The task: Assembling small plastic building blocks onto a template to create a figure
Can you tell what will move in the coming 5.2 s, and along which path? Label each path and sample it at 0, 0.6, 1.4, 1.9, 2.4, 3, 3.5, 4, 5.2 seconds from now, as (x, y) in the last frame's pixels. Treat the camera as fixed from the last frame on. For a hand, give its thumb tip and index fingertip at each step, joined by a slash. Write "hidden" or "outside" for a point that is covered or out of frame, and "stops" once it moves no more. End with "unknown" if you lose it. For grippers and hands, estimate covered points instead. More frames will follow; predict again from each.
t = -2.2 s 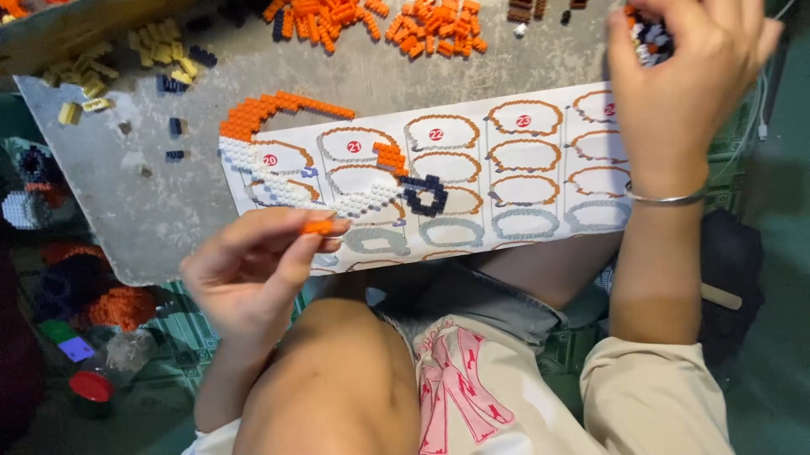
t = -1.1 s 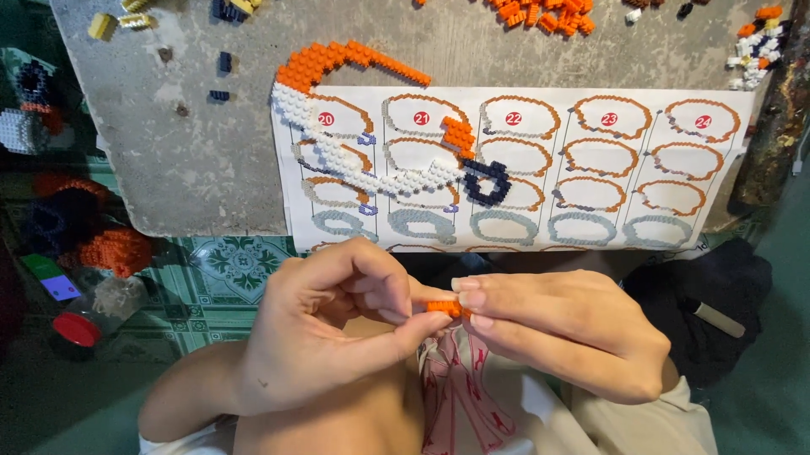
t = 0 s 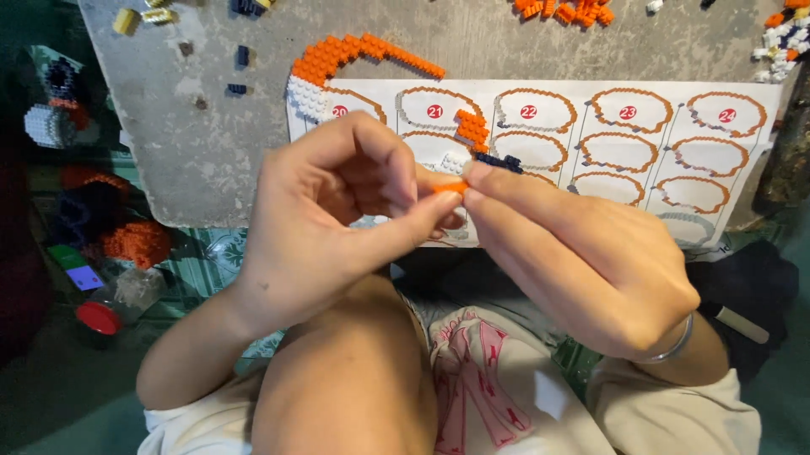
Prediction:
curved orange, white and navy block assembly: (449, 164) (449, 164) (430, 166) (429, 166) (430, 165) (431, 164) (428, 164) (458, 174) (430, 169)
narrow orange brick: (448, 187) (383, 178) (310, 168) (246, 222) (282, 160) (265, 161) (410, 145) hidden (499, 111)
left hand: (452, 206)/(403, 195) (444, 170)/(404, 140) (300, 175)/(295, 156) (251, 225)/(232, 213) (267, 171)/(268, 157) (267, 167)/(265, 149) (393, 144)/(402, 134) (487, 124)/(495, 112) (469, 184)/(469, 143)
right hand: (484, 226)/(478, 200) (458, 208)/(446, 170) (506, 171)/(532, 120) (504, 165)/(524, 125) (503, 164)/(524, 125) (501, 164)/(525, 125) (502, 166)/(523, 126) (517, 133)/(502, 86) (502, 118)/(491, 101)

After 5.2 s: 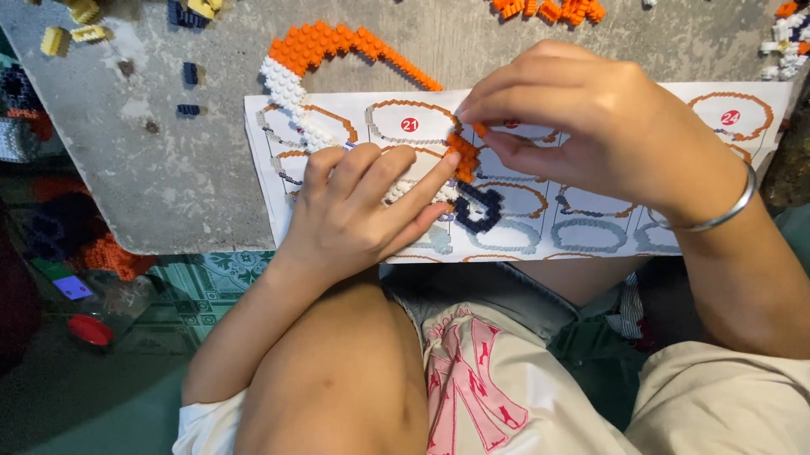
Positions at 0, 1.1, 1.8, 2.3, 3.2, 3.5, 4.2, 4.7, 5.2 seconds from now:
curved orange, white and navy block assembly: (408, 191) (400, 189) (398, 190) (397, 190) (394, 191) (394, 190) (312, 137) (361, 176) (279, 113)
narrow orange brick: (480, 129) (461, 131) (460, 134) stops
left hand: (452, 202)/(450, 161) (443, 198)/(446, 162) (446, 200)/(443, 162) (444, 201)/(443, 162) (446, 198)/(443, 162) (446, 200)/(443, 159) (442, 197)/(432, 179) (376, 199)/(411, 160) (413, 172)/(385, 134)
right hand: (484, 136)/(470, 118) (483, 157)/(460, 102) (486, 158)/(455, 105) (486, 157)/(450, 105) (487, 159)/(442, 109) (493, 155)/(447, 122) (462, 155)/(432, 150) (475, 152)/(458, 126) (477, 167)/(460, 113)

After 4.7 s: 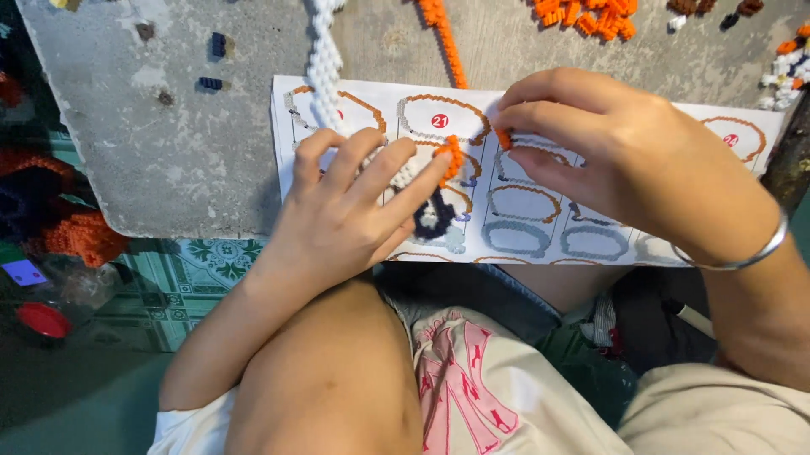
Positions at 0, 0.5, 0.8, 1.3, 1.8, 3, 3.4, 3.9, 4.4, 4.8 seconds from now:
curved orange, white and navy block assembly: (390, 169) (326, 98) (330, 99) (390, 157) stops
narrow orange brick: (504, 138) (495, 140) (481, 137) (454, 138) stops
left hand: (397, 194)/(442, 158) (448, 169)/(424, 128) (437, 159)/(417, 137) (435, 161)/(420, 138) (435, 161)/(420, 138) (424, 156)/(419, 137) (424, 159)/(419, 138) (423, 161)/(420, 137) (412, 151)/(417, 140) (419, 154)/(413, 146)
right hand: (512, 153)/(497, 127) (504, 170)/(495, 115) (482, 149)/(482, 116) (452, 149)/(448, 118) (453, 145)/(447, 118) (457, 154)/(443, 121) (459, 154)/(441, 124) (459, 151)/(448, 121) (466, 155)/(453, 121) (465, 157)/(451, 122)

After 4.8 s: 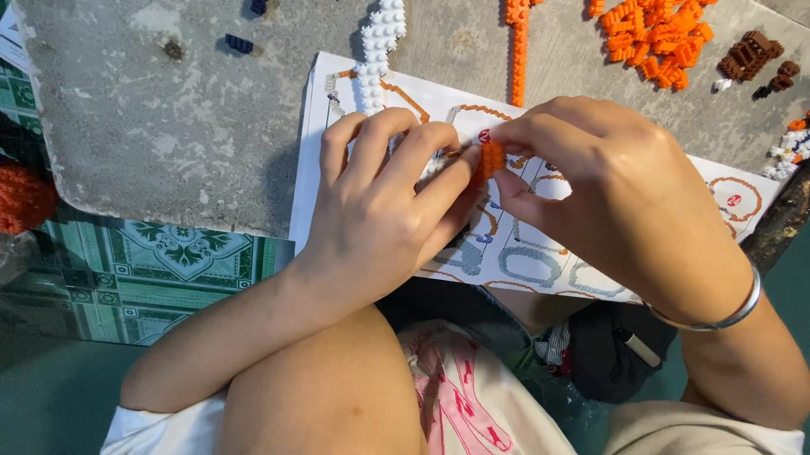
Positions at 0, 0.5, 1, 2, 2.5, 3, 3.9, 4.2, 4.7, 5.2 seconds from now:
curved orange, white and navy block assembly: (433, 166) (431, 165) (431, 165) (431, 164) (433, 165) (434, 168) (419, 165) (419, 165) (501, 181) (495, 202)
left hand: (465, 169)/(462, 160) (463, 175)/(471, 152) (474, 180)/(468, 152) (472, 180)/(470, 150) (458, 165)/(466, 155) (459, 177)/(467, 154) (371, 152)/(431, 121) (396, 142)/(424, 138) (502, 205)/(542, 135) (258, 129)/(237, 69)
right hand: (506, 179)/(502, 141) (512, 174)/(513, 145) (507, 172)/(513, 138) (501, 164)/(506, 132) (512, 171)/(518, 147) (507, 176)/(506, 138) (540, 194)/(516, 172) (520, 233)/(528, 197) (572, 249)/(617, 208) (580, 244)/(626, 203)

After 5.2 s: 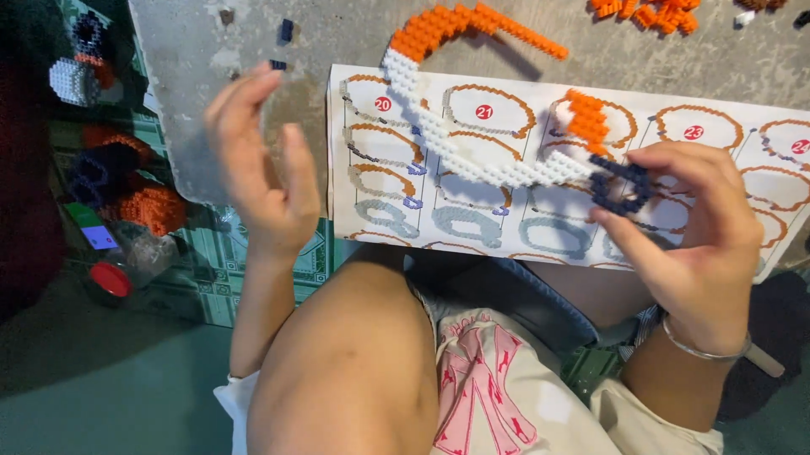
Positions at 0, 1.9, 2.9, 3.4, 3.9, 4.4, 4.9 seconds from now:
curved orange, white and navy block assembly: (509, 173) (483, 176) (481, 175) (478, 178) (480, 177) (495, 179) (507, 178)
small orange brick: hidden hidden (618, 51) (628, 114) (652, 106) (603, 149) (547, 106)
left hand: (291, 124)/(270, 81) (404, 160)/(408, 138) (401, 161)/(405, 136) (401, 159)/(406, 137) (388, 153)/(403, 135) (482, 187)/(484, 151) (516, 190)/(522, 138)
right hand: (599, 207)/(642, 160) (625, 13)/outside (628, 43)/(633, 52) (628, 113)/(627, 105) (632, 117)/(658, 99) (611, 149)/(609, 139) (553, 104)/(539, 96)

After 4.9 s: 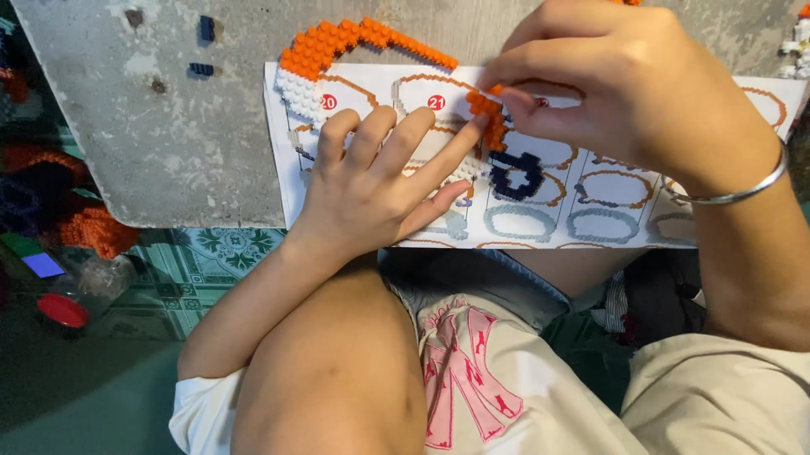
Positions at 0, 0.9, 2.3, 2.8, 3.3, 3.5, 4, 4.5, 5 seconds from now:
curved orange, white and navy block assembly: (463, 169) (466, 165) (474, 167) (465, 172) (423, 193) (419, 190) (445, 180) (455, 172) (459, 173)
small orange brick: hidden hidden hidden hidden hidden (436, 112) (445, 106) (485, 85) (491, 86)
left hand: (474, 180)/(474, 127) (469, 176)/(471, 125) (466, 179)/(466, 138) (463, 179)/(479, 128) (377, 101)/(390, 75) (424, 126)/(436, 93) (447, 109)/(440, 101) (481, 87)/(482, 73) (484, 85)/(483, 77)
right hand: (502, 88)/(487, 81) (488, 100)/(477, 87) (497, 113)/(503, 125) unknown

